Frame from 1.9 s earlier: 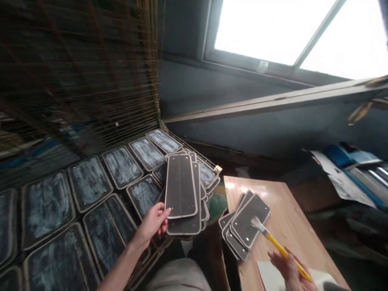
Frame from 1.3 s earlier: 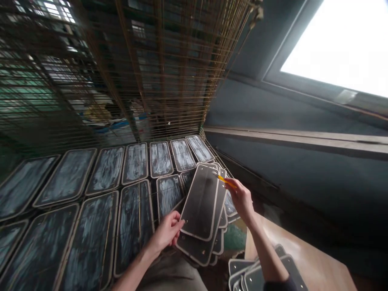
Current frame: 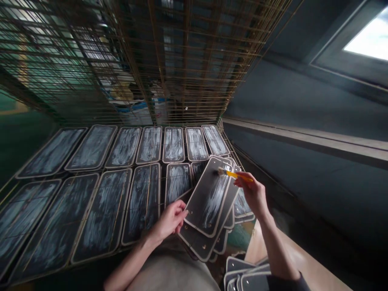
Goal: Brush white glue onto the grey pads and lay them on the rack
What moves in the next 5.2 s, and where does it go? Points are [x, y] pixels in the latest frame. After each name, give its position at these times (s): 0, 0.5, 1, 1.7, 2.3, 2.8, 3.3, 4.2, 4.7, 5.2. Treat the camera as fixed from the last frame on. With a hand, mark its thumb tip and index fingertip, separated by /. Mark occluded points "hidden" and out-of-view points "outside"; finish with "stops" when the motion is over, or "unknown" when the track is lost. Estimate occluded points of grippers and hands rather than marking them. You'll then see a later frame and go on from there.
yellow-handled brush: [235, 175] [216, 185] [216, 187] [233, 185] [228, 191] [227, 187] [226, 237] [226, 169] [238, 182] [236, 202]
right hand: [240, 179]/[237, 175] [221, 187]/[217, 183] [219, 191]/[215, 186] [239, 188]/[237, 184] [233, 194]/[228, 191] [230, 194]/[225, 189] [236, 246]/[230, 234] [229, 172]/[226, 168] [243, 187]/[240, 182] [241, 208]/[239, 201]

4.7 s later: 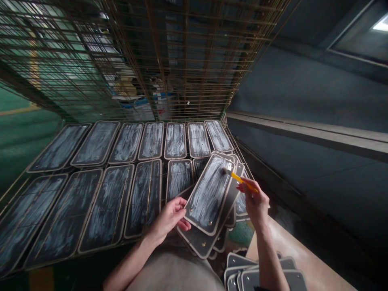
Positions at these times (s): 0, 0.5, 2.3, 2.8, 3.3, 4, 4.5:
yellow-handled brush: [240, 180] [238, 201] hidden hidden [243, 202] [255, 201] [267, 219]
grey pad with pale border: [210, 192] [210, 193] outside outside [17, 211] stops
grey pad with pale border: hidden hidden hidden [204, 177] [208, 213] [212, 212] [216, 208]
left hand: [189, 208]/[188, 208] [192, 213]/[192, 211] outside outside unknown
right hand: [245, 186]/[243, 180] [243, 207]/[241, 200] unknown

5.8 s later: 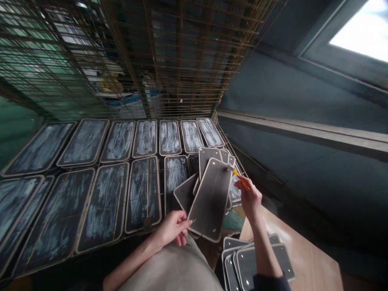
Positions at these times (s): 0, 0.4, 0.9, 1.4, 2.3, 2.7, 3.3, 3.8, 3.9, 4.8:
yellow-handled brush: [239, 178] [238, 188] [224, 213] [219, 210] [227, 176] [208, 203] [233, 177] [235, 172] [235, 172] [222, 196]
grey pad with pale border: [210, 200] [208, 196] [208, 193] stops
left hand: [194, 220]/[185, 227] [188, 212]/[183, 218] [187, 208]/[183, 215] [189, 209]/[185, 212] [188, 206]/[185, 209] stops
right hand: [241, 185]/[238, 178] [242, 192]/[238, 187] [226, 225]/[220, 218] [227, 210]/[222, 207] [229, 185]/[225, 182] [213, 210]/[207, 205] [239, 179]/[237, 177] [236, 177]/[233, 172] [237, 178]/[233, 173] [226, 200]/[221, 197]

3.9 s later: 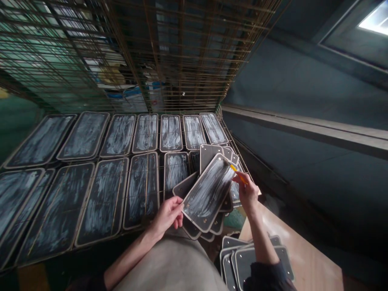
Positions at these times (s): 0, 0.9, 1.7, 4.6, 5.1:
yellow-handled brush: [238, 173] [223, 199] [224, 227] hidden hidden
grey pad with pale border: [209, 192] [212, 191] [213, 190] [140, 177] [86, 201]
left hand: [186, 203]/[184, 207] [187, 204]/[184, 206] [186, 204]/[184, 207] [34, 222]/[48, 217] outside
right hand: [240, 180]/[236, 174] [227, 205]/[222, 200] [232, 227]/[229, 223] unknown

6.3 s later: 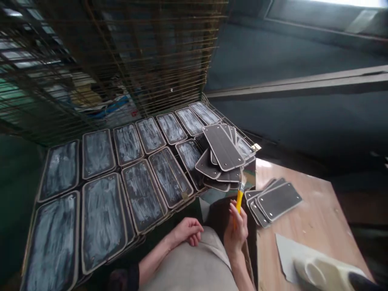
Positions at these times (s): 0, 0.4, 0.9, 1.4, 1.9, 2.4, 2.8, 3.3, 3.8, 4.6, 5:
yellow-handled brush: [239, 202] [263, 220] outside outside outside outside outside outside [313, 236] [247, 151] [250, 135]
left hand: [202, 227]/[200, 231] [214, 232]/[204, 237] [210, 219]/[206, 211] [213, 222]/[212, 218] [219, 230]/[217, 227] [220, 233]/[218, 230] [221, 236]/[219, 232] [229, 234]/[227, 231] [227, 184]/[223, 187] [227, 164]/[223, 170] [221, 170]/[217, 172]
right hand: [231, 216]/[230, 207] [259, 234]/[258, 222] outside outside outside outside outside outside [325, 254]/[319, 250] [256, 155]/[252, 152] [258, 137]/[253, 135]

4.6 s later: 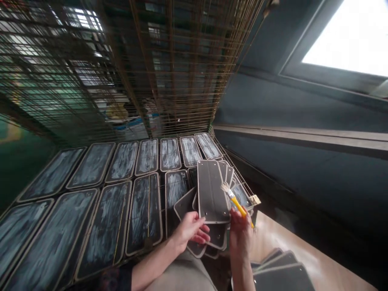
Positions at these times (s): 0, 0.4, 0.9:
yellow-handled brush: [238, 205] [243, 187] [239, 178]
grey pad with pale border: [212, 192] [207, 198] [205, 198]
left hand: [208, 216]/[202, 222] [197, 223]/[194, 223] [188, 193]/[187, 195]
right hand: [248, 215]/[244, 208] [251, 193]/[247, 187] [243, 184]/[242, 177]

